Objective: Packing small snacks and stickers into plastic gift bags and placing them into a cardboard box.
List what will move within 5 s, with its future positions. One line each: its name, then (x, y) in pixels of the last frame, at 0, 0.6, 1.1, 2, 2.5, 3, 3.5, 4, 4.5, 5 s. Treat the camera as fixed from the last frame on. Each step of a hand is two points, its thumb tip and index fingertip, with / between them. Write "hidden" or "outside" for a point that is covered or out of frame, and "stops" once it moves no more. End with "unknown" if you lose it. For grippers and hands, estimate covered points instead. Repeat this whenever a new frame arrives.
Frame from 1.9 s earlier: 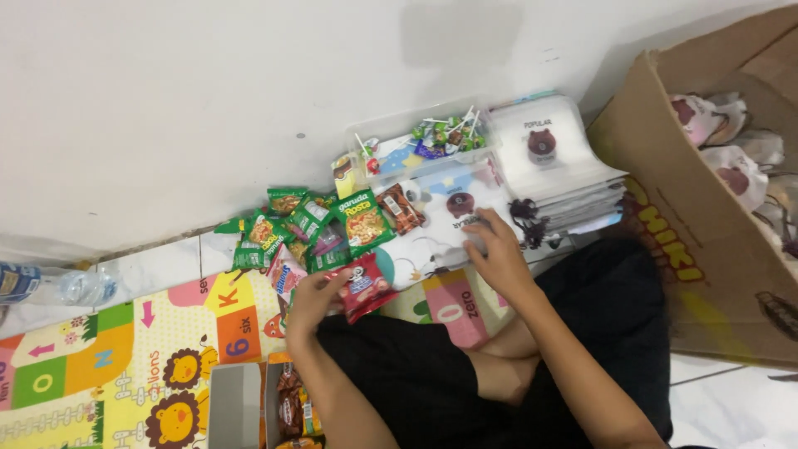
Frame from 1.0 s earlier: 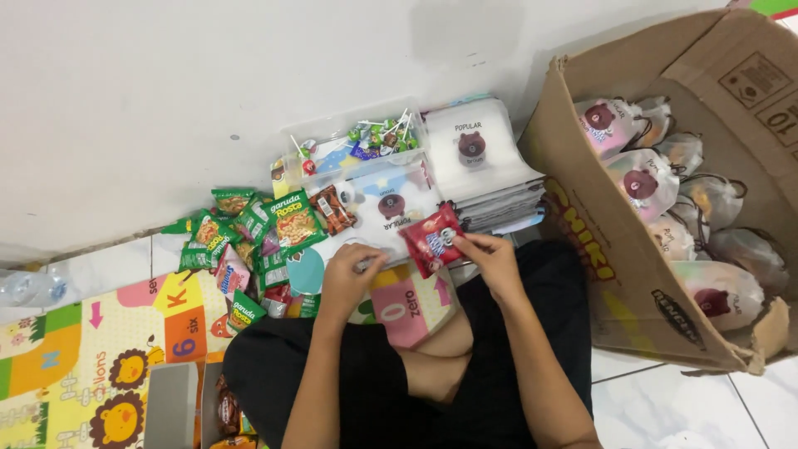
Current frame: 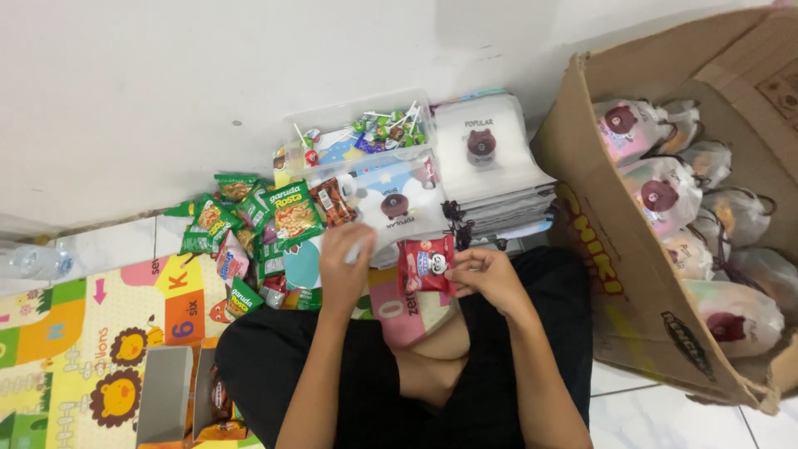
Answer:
red Hello Panda snack packet: (426, 264) (367, 250) (332, 177) (326, 208) stops
green Garuda Rosta snack packet: (293, 212) (265, 216) (301, 205) (406, 258) (452, 279) (446, 262) (441, 234) (411, 238) (398, 232) (412, 230)
translucent bear-print drawstring gift bag: (395, 208) (395, 208) (395, 208) (395, 208) (391, 197) (388, 195) (420, 215) (403, 239) (409, 232) (436, 241)
left hand: (373, 236)/(372, 231) (270, 218)/(248, 220) (290, 209)/(288, 206) (396, 266)/(393, 255) (393, 254)/(393, 244) (395, 241)/(394, 240) (426, 263)/(425, 258) (358, 232)/(355, 228) (381, 238)/(367, 221) (391, 238)/(381, 233)
right hand: (450, 276)/(453, 262) (384, 257)/(387, 239) (307, 209)/(326, 153) (418, 268)/(425, 263) (471, 286)/(466, 290) (464, 273)/(462, 272) (466, 262)/(466, 261) (470, 262)/(464, 253) (460, 262)/(456, 251) (469, 266)/(466, 251)

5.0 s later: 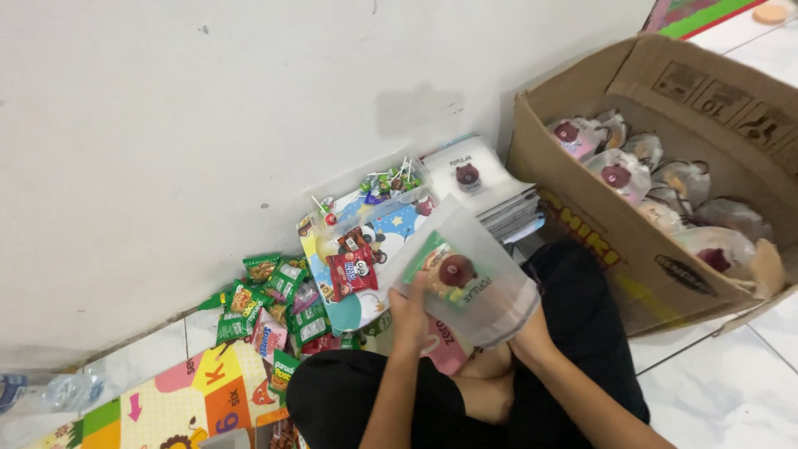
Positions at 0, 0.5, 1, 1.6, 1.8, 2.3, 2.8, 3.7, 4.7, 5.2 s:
red Hello Panda snack packet: (353, 271) (353, 271) (353, 271) (353, 271) (353, 271) (353, 271) (353, 271) (353, 271) (338, 275) (425, 247)
green Garuda Rosta snack packet: (439, 266) (467, 279) (467, 255) (434, 175) (425, 183) (412, 197) (423, 211) (424, 200) stops
translucent bear-print drawstring gift bag: (459, 272) (511, 305) (508, 296) (451, 199) (435, 200) (417, 202) (426, 223) (421, 202) stops
left hand: (424, 275)/(409, 279) (438, 292)/(428, 271) (427, 291)/(423, 270) (429, 232)/(427, 232) (420, 241)/(420, 235) (423, 255)/(417, 261) (420, 274)/(414, 273) (444, 265)/(442, 226) (343, 273)/(326, 284) (430, 249)/(416, 238)
right hand: (495, 282)/(488, 272) (528, 292)/(518, 277) (523, 279)/(513, 265) (472, 207)/(466, 195) (458, 215)/(453, 204) (442, 228)/(437, 218) (450, 247)/(446, 237) (455, 272)/(458, 256) (448, 267)/(451, 288) (445, 244)/(444, 253)

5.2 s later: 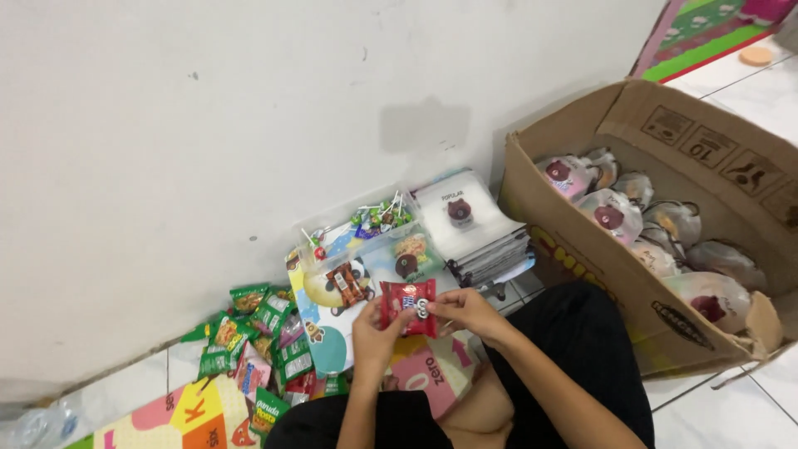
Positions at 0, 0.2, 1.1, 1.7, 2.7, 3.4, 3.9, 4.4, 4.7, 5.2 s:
red Hello Panda snack packet: (408, 307) (424, 302) (440, 341) (408, 304) (387, 287) (388, 289) (380, 282) stops
translucent bear-print drawstring gift bag: (407, 263) (407, 263) (396, 275) (399, 275) (398, 281) (404, 286) (399, 284) stops
left hand: (412, 314)/(398, 299) (397, 303)/(401, 297) (395, 318)/(397, 315) (412, 331)/(409, 328) (430, 328)/(429, 286) (424, 329)/(422, 290) (427, 330)/(414, 286) (430, 335)/(418, 294) stops
right hand: (429, 309)/(427, 315) (448, 302)/(447, 305) (460, 336)/(461, 332) (429, 327)/(425, 324) (435, 305)/(421, 301) (437, 314)/(436, 308) (428, 310)/(445, 311) (429, 314)/(429, 316) (356, 248)/(360, 255) (316, 242)/(324, 242)

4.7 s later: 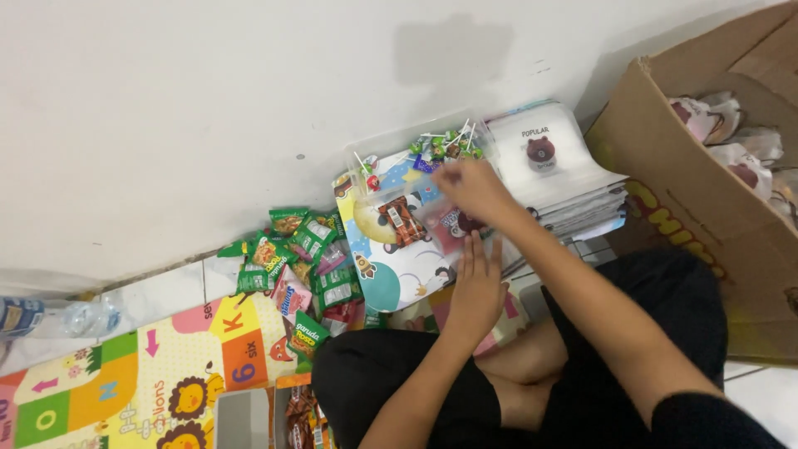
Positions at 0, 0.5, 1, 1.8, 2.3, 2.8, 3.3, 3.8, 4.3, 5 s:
red lollipop: (373, 181) (373, 181) (386, 150) (532, 290) (528, 275) hidden hidden hidden hidden hidden
left hand: (505, 286)/(495, 240) (509, 282)/(505, 239) (509, 280)/(505, 248) (500, 269)/(511, 242) (501, 267)/(515, 245) (503, 265)/(517, 245) (509, 268)/(523, 247) (505, 276)/(515, 246) (486, 292)/(477, 230) (496, 289)/(478, 251)
right hand: (436, 180)/(437, 189) (380, 170)/(388, 172) (381, 156)/(384, 145) (533, 303)/(527, 281) (522, 287)/(532, 270) (517, 260)/(514, 256) (503, 254)/(499, 248) (509, 274)/(510, 250) (489, 278)/(483, 283) (415, 219)/(403, 216)

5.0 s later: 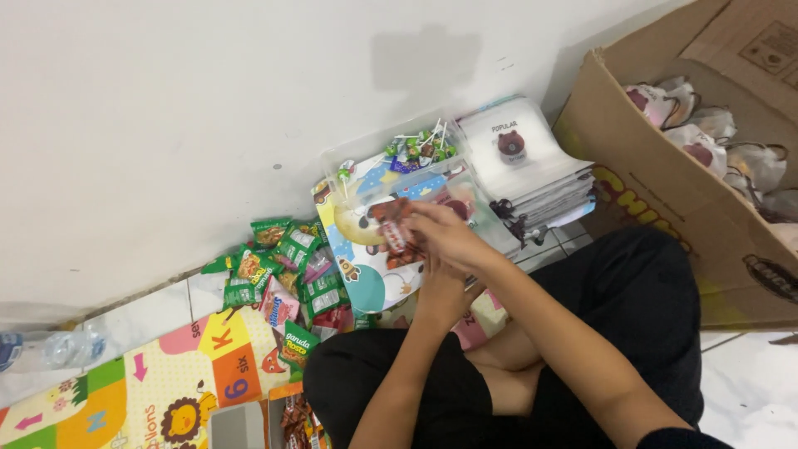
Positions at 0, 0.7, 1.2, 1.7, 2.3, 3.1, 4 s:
red Hello Panda snack packet: (440, 217) (440, 217) (440, 217) (440, 217) (440, 217) (440, 217) (457, 234)
green Garuda Rosta snack packet: (471, 193) (471, 193) (471, 193) (471, 193) (471, 193) hidden (457, 263)
translucent bear-print drawstring gift bag: (461, 210) (461, 210) (467, 211) (465, 214) (453, 218) (458, 221) (453, 245)
brown snack packet: (398, 233) (557, 272) (513, 279) (487, 268) (457, 238) (455, 236) hidden
left hand: (488, 285)/(466, 249) (478, 276)/(466, 232) (477, 272)/(478, 257) (479, 266)/(480, 258) (471, 272)/(473, 267) (457, 290)/(449, 276) (344, 305)/(328, 292)
right hand: (402, 223)/(389, 221) (552, 279)/(549, 255) (522, 282)/(524, 271) (489, 264)/(493, 256) (464, 260)/(463, 253) (505, 244)/(507, 243) (509, 248)/(503, 226)

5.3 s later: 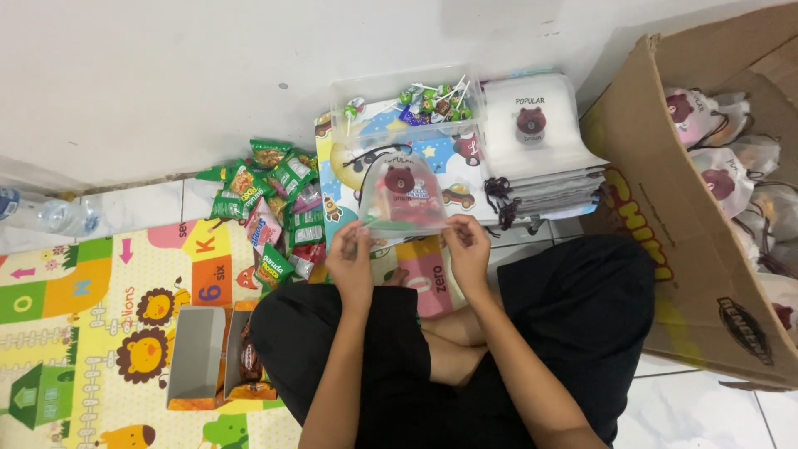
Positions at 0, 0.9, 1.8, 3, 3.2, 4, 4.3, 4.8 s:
red Hello Panda snack packet: (410, 191) (412, 197) (408, 206) (412, 196) (417, 191) (441, 201) (436, 206) hidden
translucent bear-print drawstring gift bag: (400, 192) (404, 198) (399, 202) (401, 194) (407, 190) (432, 199) (427, 206) hidden
left hand: (370, 232)/(365, 221) (347, 215)/(354, 216) (347, 216)/(350, 218) (372, 226)/(351, 213) (369, 224)/(356, 213) (388, 237)/(388, 228) (377, 239)/(372, 226) unknown
right hand: (445, 228)/(447, 223) (423, 249)/(422, 247) (407, 245)/(400, 257) (410, 241)/(407, 240) (411, 238)/(413, 237) (462, 238)/(463, 234) (469, 255)/(468, 253) (476, 277)/(470, 272)

